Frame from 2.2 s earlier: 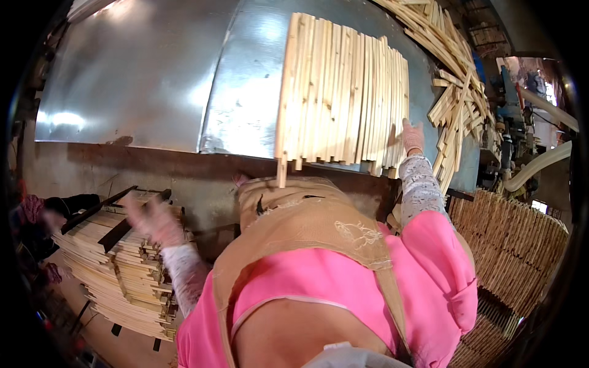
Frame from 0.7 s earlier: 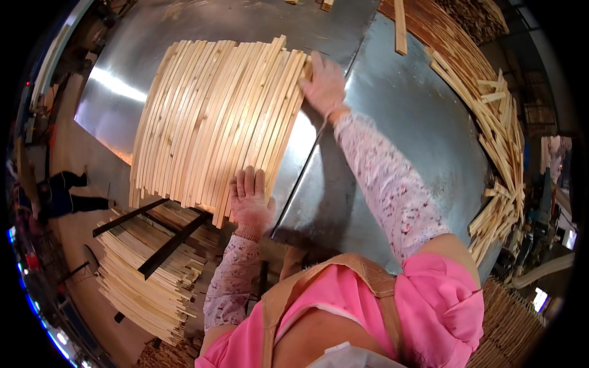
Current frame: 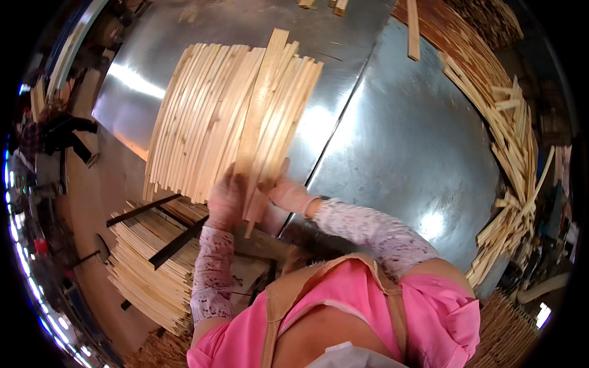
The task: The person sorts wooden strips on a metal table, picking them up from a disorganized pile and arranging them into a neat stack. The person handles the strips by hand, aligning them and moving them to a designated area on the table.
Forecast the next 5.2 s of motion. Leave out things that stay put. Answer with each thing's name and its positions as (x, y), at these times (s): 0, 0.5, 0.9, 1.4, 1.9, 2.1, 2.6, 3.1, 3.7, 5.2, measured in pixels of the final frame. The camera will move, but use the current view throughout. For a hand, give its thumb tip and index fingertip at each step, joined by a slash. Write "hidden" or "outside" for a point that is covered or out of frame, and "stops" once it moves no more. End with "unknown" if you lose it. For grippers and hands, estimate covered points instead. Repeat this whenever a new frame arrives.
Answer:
small bunch of wooden strips: hidden hidden (510, 213) (470, 232) (463, 242) (459, 239) (442, 234) (393, 199) (394, 201) (417, 17)
pale wooden strip: hidden hidden hidden (491, 266) (480, 269) (474, 280) (469, 238) (441, 232) (440, 229) (490, 133)
left hand: (239, 177)/(238, 167) (271, 163)/(257, 142) (447, 222)/(446, 206) (472, 236)/(463, 237) (466, 242)/(457, 246) (462, 243)/(450, 244) (443, 240)/(437, 238) (390, 223)/(376, 204) (386, 205)/(391, 207) (405, 46)/(399, 37)
right hand: (270, 192)/(268, 182) (398, 196)/(404, 180) (490, 235)/(492, 235) (485, 258)/(490, 255) (454, 284)/(464, 286) (451, 288)/(457, 291) (444, 253)/(442, 247) (413, 244)/(420, 234) (431, 226)/(425, 213) (457, 155)/(473, 154)

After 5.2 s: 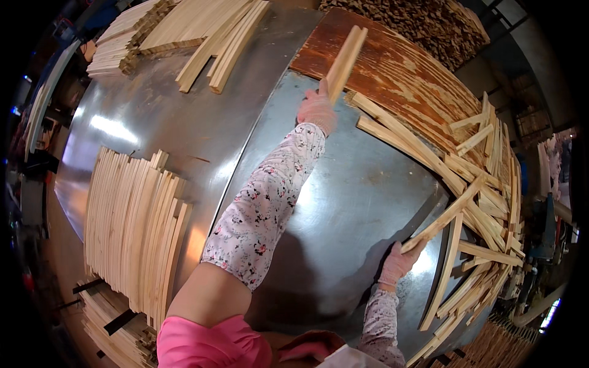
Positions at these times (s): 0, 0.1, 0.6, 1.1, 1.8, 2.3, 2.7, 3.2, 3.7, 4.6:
small bunch of wooden strips: (342, 64) (336, 67) (246, 48) (252, 56) (242, 60) (246, 61) (242, 43) (243, 36) (239, 36) (225, 51)
pale wooden strip: (446, 216) (440, 212) (414, 207) (347, 162) (347, 162) (347, 162) (347, 162) (347, 162) (416, 214) (210, 281)
long wooden strip: (403, 133) (403, 133) (403, 133) (403, 133) (403, 133) (403, 133) (403, 133) (385, 127) (416, 224) (227, 172)
left hand: (327, 110)/(320, 97) (313, 105)/(309, 92) (233, 75)/(218, 66) (251, 80)/(239, 74) (221, 59)/(217, 49) (228, 64)/(221, 62) (227, 77)/(223, 62) (204, 63)/(198, 59) (238, 56)/(228, 44) (162, 247)/(181, 241)
right hand: (400, 243)/(425, 237) (394, 250)/(417, 242) (374, 263)/(397, 255) (268, 102)/(288, 92) (234, 86)/(263, 64) (238, 79)/(270, 60) (244, 64)/(240, 65) (418, 180)/(431, 162) (358, 266)/(392, 270) (212, 323)/(224, 298)

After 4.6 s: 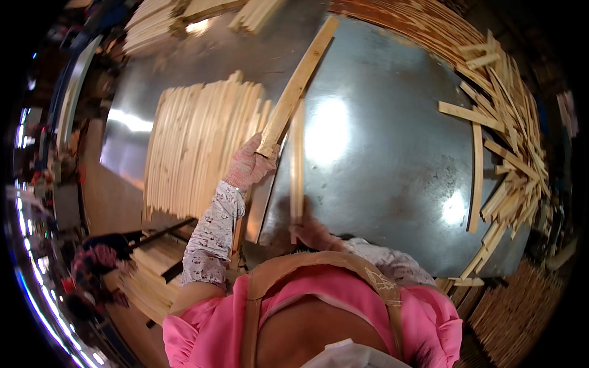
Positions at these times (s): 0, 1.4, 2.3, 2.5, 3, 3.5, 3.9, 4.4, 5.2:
pale wooden strip: (296, 166) (490, 309) hidden hidden hidden hidden hidden hidden hidden
few pale wooden strips: hidden (492, 241) (494, 234) (496, 235) (467, 259) (470, 217) (436, 194) (343, 177) (278, 166)
knotty wooden strip: hidden (460, 248) (460, 248) (462, 250) (446, 266) (429, 262) (409, 204) (407, 175) (486, 263)
left hand: (254, 135)/(269, 131) (477, 252)/(483, 238) (480, 241)/(479, 225) (486, 240)/(481, 224) (447, 287)/(443, 275) (440, 259)/(437, 248) (421, 239)/(409, 219) (334, 231)/(314, 226) (266, 212)/(243, 202)
right hand: (291, 225)/(301, 197) (465, 304)/(462, 305) (494, 255)/(499, 253) (489, 238)/(497, 240) (453, 280)/(454, 271) (450, 255)/(454, 246) (414, 226)/(416, 212) (410, 219)/(424, 200) (469, 277)/(474, 272)

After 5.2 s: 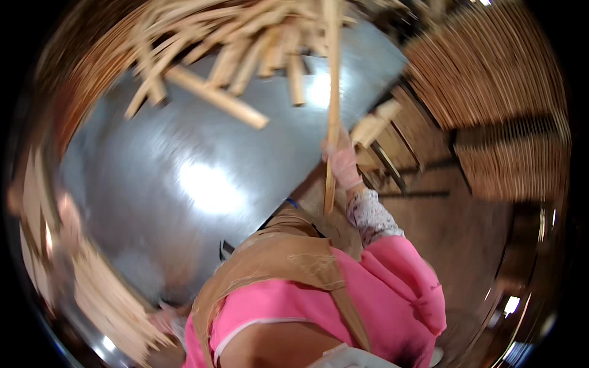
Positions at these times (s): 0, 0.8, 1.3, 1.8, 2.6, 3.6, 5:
knotty wooden strip: (332, 106) (359, 165) hidden hidden hidden hidden hidden
bundle of wooden strips: (216, 97) (216, 97) (206, 98) (152, 207) (126, 167) (138, 198) (143, 190)
left hand: (159, 303)/(146, 313) (227, 156)/(205, 144) (233, 145)/(210, 135) (190, 246)/(181, 229) (166, 193)/(163, 190) (161, 217)/(154, 206) (180, 224)/(159, 226)
right hand: (324, 143)/(328, 131) (365, 155)/(360, 156) (347, 185)/(341, 186) (140, 88)/(163, 77) (161, 112)/(153, 104) (151, 148)/(153, 160) (242, 7)/outside

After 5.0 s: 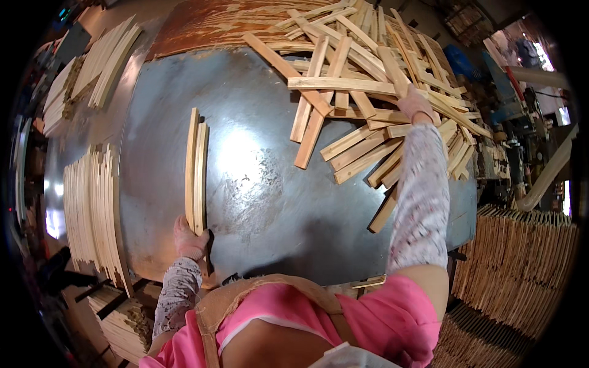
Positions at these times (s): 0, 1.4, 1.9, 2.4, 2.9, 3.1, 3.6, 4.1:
bundle of wooden strips: (197, 179) (123, 217) (131, 210) (130, 210) (122, 211) (120, 213) (137, 201) (137, 169)
flat wooden strip: hidden hidden hidden (213, 216) (220, 217) (199, 208) (152, 200) hidden
long flat wooden strip: hidden hidden hidden hidden (247, 182) (247, 182) (241, 139) (204, 160)
left hand: (204, 229)/(186, 214) (128, 222)/(147, 217) (127, 215)/(151, 213) (121, 216)/(152, 213) (118, 214)/(150, 219) (114, 215)/(147, 222) (126, 217)/(153, 210) (157, 219)/(138, 191)
right hand: (404, 101)/(415, 89) (161, 210)/(169, 196) (160, 235)/(160, 222) (169, 233)/(174, 224) (218, 238)/(234, 231) (195, 228)/(210, 222) (259, 202)/(275, 187) (215, 207)/(213, 198)

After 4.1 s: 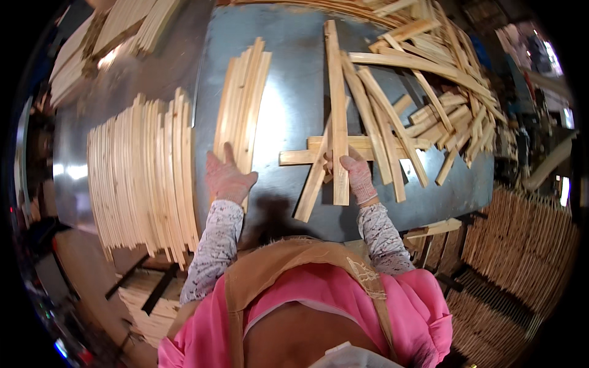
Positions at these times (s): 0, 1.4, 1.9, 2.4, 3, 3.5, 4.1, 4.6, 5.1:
bundle of wooden strips: (241, 115) (181, 10) outside (174, 12) (174, 12) (174, 12) hidden hidden hidden
long flat wooden strip: (338, 110) (249, 42) (251, 35) (301, 81) (359, 119) (355, 101) (324, 138) (361, 74) hidden
handful of wooden strips: (315, 175) (315, 175) (315, 175) (315, 175) (332, 136) (344, 143) (327, 142) (316, 124) (302, 129)
slim wooden strip: (396, 124) (396, 124) (396, 124) (396, 124) (385, 110) (327, 132) (314, 135) hidden hidden
tan wooden strip: hidden hidden hidden hidden (405, 145) (405, 145) (405, 145) (405, 145) (378, 111)
left hand: (254, 177)/(223, 146) (192, 52)/(175, 37) (185, 34)/(175, 25) (263, 162)/(262, 151) (316, 187)/(299, 161) (335, 158)/(335, 147) (317, 151)/(324, 149) (321, 140)/(324, 138) (298, 134)/(300, 129)
right hand: (345, 157)/(335, 149) (282, 84)/(285, 69) (272, 60)/(274, 62) (310, 126)/(309, 129) (399, 150)/(408, 135) (367, 156)/(376, 138) (331, 191)/(329, 173) (373, 115)/(377, 102) (382, 129)/(391, 116)

